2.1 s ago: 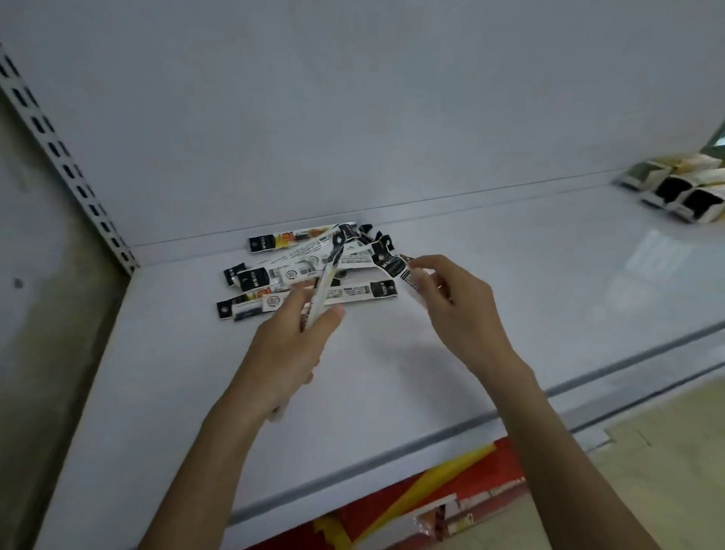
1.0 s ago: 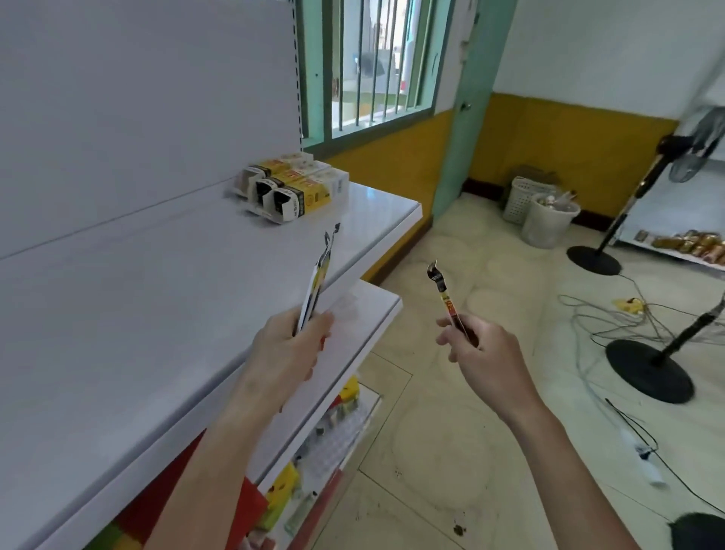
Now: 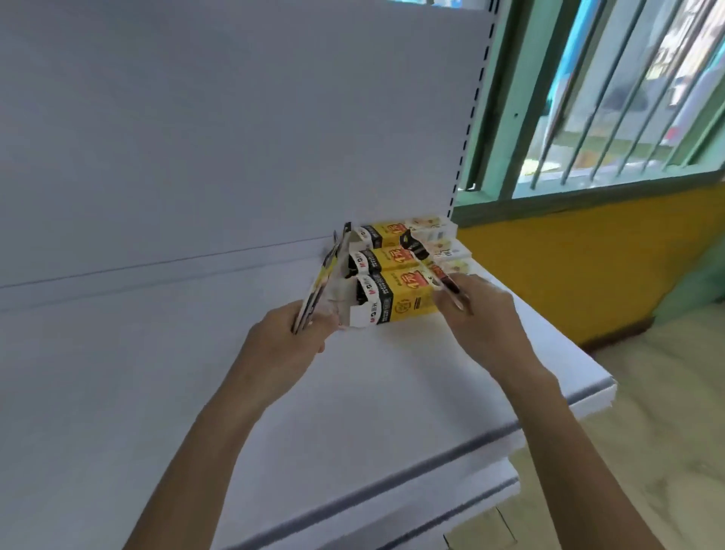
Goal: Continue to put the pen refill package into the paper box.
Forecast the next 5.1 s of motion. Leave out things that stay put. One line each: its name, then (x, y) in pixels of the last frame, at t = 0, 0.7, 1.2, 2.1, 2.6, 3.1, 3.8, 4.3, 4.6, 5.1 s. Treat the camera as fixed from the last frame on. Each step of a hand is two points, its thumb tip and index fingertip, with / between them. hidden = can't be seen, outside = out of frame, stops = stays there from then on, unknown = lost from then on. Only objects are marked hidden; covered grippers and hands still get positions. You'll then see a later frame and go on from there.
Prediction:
bunch of pen refill packages: (319, 284) (340, 276) (439, 213) (563, 263) (553, 244) (552, 204) (598, 141) (526, 191) (499, 207) hidden
single pen refill package: (439, 276) (408, 272) (482, 239) (675, 109) (512, 211) (531, 197) (484, 196) hidden hidden hidden
yellow and white paper box: (406, 293) (400, 293) (434, 283) (533, 242) (537, 277) (533, 266) (507, 276) (509, 273) (511, 271) (512, 263)
left hand: (333, 312)/(338, 335) (368, 298)/(360, 295) (469, 228)/(447, 238) (605, 271)/(548, 246) (590, 252)/(536, 231) (595, 260)/(542, 219) (522, 246)/(503, 238) (527, 241)/(505, 237) (527, 238)/(508, 233) (518, 236)/(518, 224)
right hand: (435, 287)/(431, 289) (417, 297)/(405, 265) (470, 313)/(445, 268) (642, 132)/(647, 112) (516, 220)/(518, 210) (594, 191)/(593, 167) (591, 149)/(586, 140) (518, 174)/(528, 160) (497, 208)/(494, 194) (496, 211)/(493, 211)

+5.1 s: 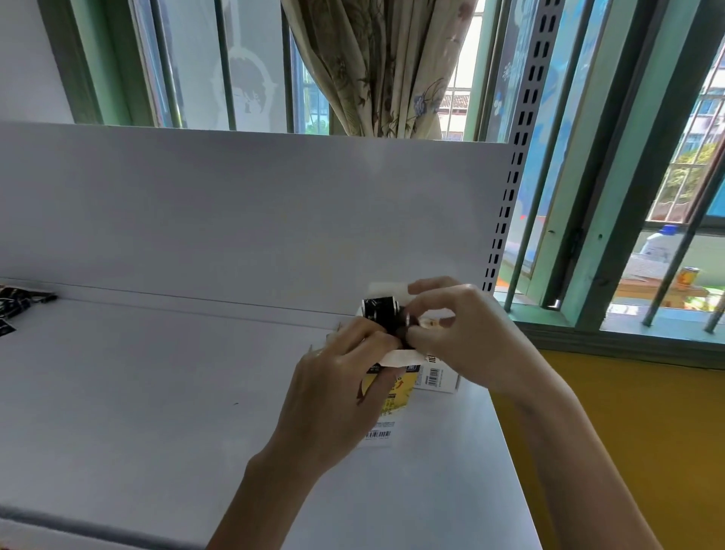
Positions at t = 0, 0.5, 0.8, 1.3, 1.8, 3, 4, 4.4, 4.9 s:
left hand: (403, 358)/(410, 346) (398, 361)/(406, 346) (392, 366)/(406, 348) (387, 371)/(399, 348) (378, 358)/(386, 345) outside unknown
right hand: (387, 326)/(386, 325) (409, 280)/(376, 330) (384, 292)/(369, 336) (382, 314)/(362, 324) (409, 341)/(390, 302) outside outside outside outside

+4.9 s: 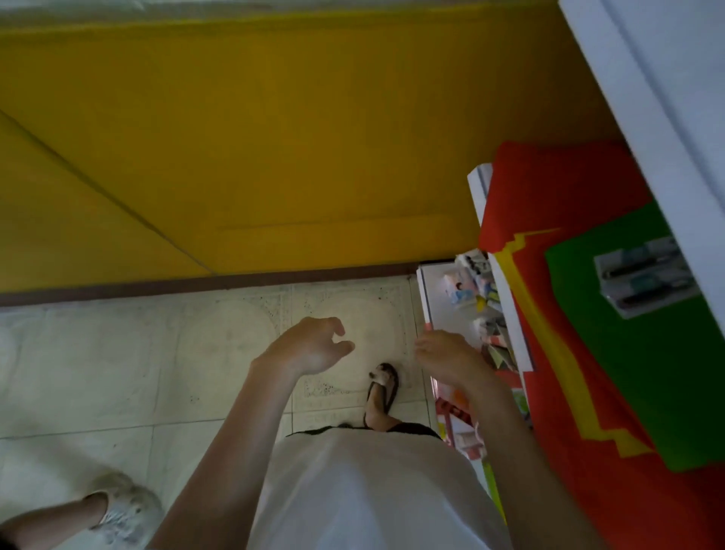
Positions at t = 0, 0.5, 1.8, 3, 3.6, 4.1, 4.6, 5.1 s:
left hand: (354, 337)/(345, 328) (396, 221)/(386, 217) outside outside outside outside outside unknown
right hand: (415, 349)/(410, 348) (442, 190)/(439, 190) outside outside outside outside outside unknown

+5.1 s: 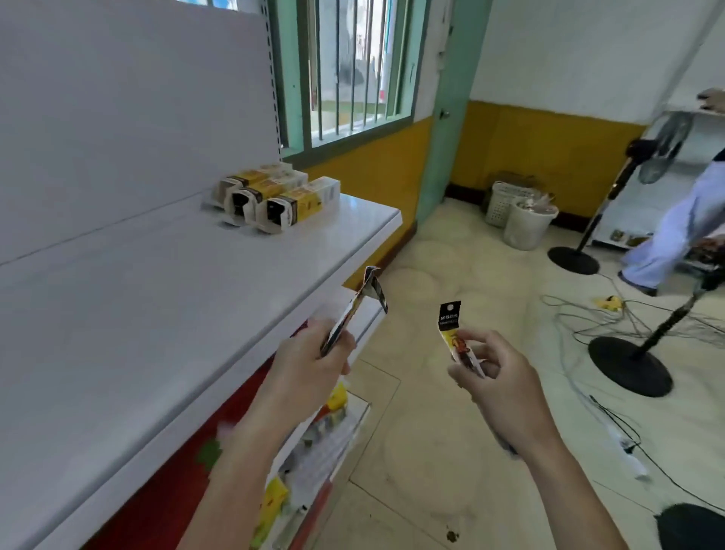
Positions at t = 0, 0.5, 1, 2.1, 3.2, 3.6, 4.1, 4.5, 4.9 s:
bunch of pen refill packages: (344, 318) (327, 211) (234, 164) (246, 155) (273, 148) (256, 88) (275, 118) (268, 140) hidden
single pen refill package: (473, 365) (410, 233) (303, 157) (307, 147) hidden hidden hidden hidden hidden
yellow and white paper box: (252, 180) (252, 180) (252, 180) (267, 173) (307, 196) (296, 207) (299, 209) stops
left hand: (343, 329)/(353, 350) (326, 216)/(327, 233) (242, 172)/(252, 182) (256, 138)/(257, 155) (293, 154)/(290, 137) (251, 84)/(270, 94) (276, 102)/(282, 120) (277, 120)/(268, 139) (292, 116)/(267, 113)
right hand: (449, 365)/(450, 335) (409, 234)/(400, 223) (298, 163)/(295, 158) (303, 166)/(289, 136) (316, 129)/(300, 133) (305, 140)/(287, 135) (313, 144)/(289, 142) (321, 162)/(296, 149) (322, 161)/(300, 144)

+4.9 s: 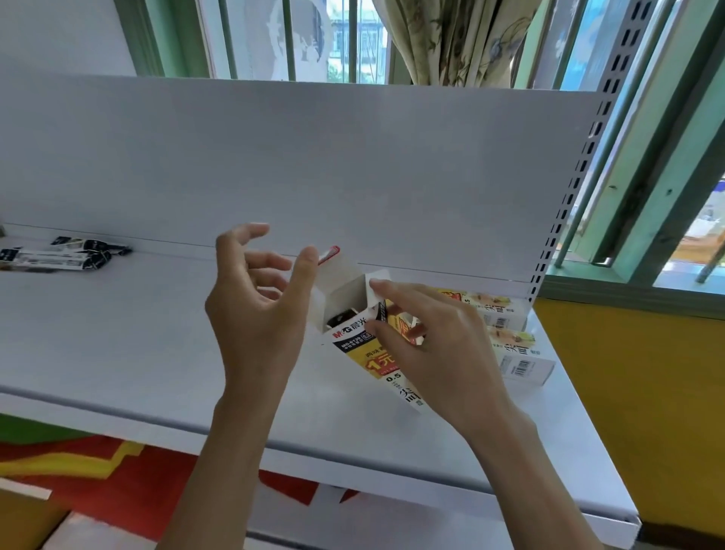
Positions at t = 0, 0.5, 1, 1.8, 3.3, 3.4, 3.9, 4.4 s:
yellow and white paper box: (377, 354) (417, 359) (442, 369) (455, 370) hidden hidden hidden hidden
left hand: (314, 240)/(274, 226) (361, 322)/(359, 312) (382, 358)/(368, 342) (378, 356)/(385, 352) outside outside outside outside
right hand: (367, 316)/(367, 277) (406, 316)/(381, 304) (423, 384)/(426, 328) (462, 383)/(476, 344) outside outside outside outside

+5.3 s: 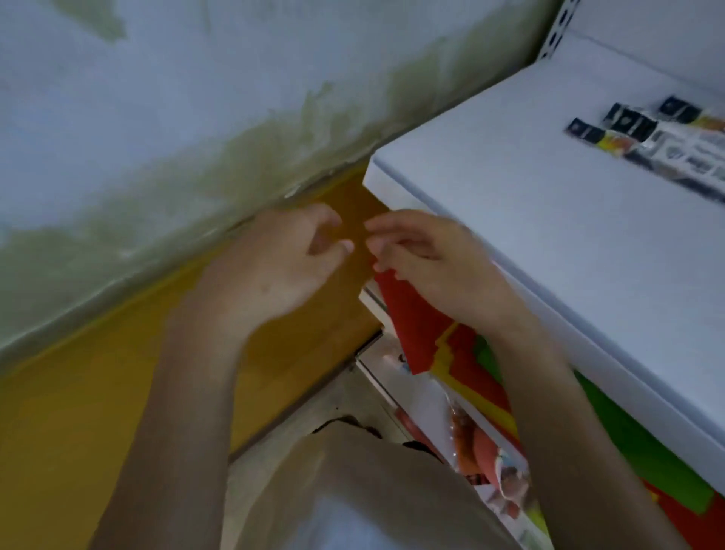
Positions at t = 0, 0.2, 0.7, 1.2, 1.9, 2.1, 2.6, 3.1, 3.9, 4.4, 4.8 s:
bunch of pen refill packages: (651, 164) (651, 164) (651, 164) (623, 143) (624, 165) (624, 165) (542, 126) (654, 173) hidden hidden hidden
single pen refill package: hidden hidden hidden hidden (707, 149) (707, 149) (707, 149) outside hidden hidden hidden
left hand: (356, 231)/(351, 212) (457, 128)/(460, 114) (578, 139)/(586, 130) (629, 93)/(597, 151) (615, 137)/(604, 136) (617, 143)/(599, 153) (579, 88)/(587, 110) outside unknown
right hand: (368, 238)/(356, 225) (497, 131)/(486, 115) (688, 190)/(718, 153) (685, 134)/(681, 119) (634, 178)/(640, 147) (625, 196)/(636, 175) (688, 175)/(709, 139) outside unknown

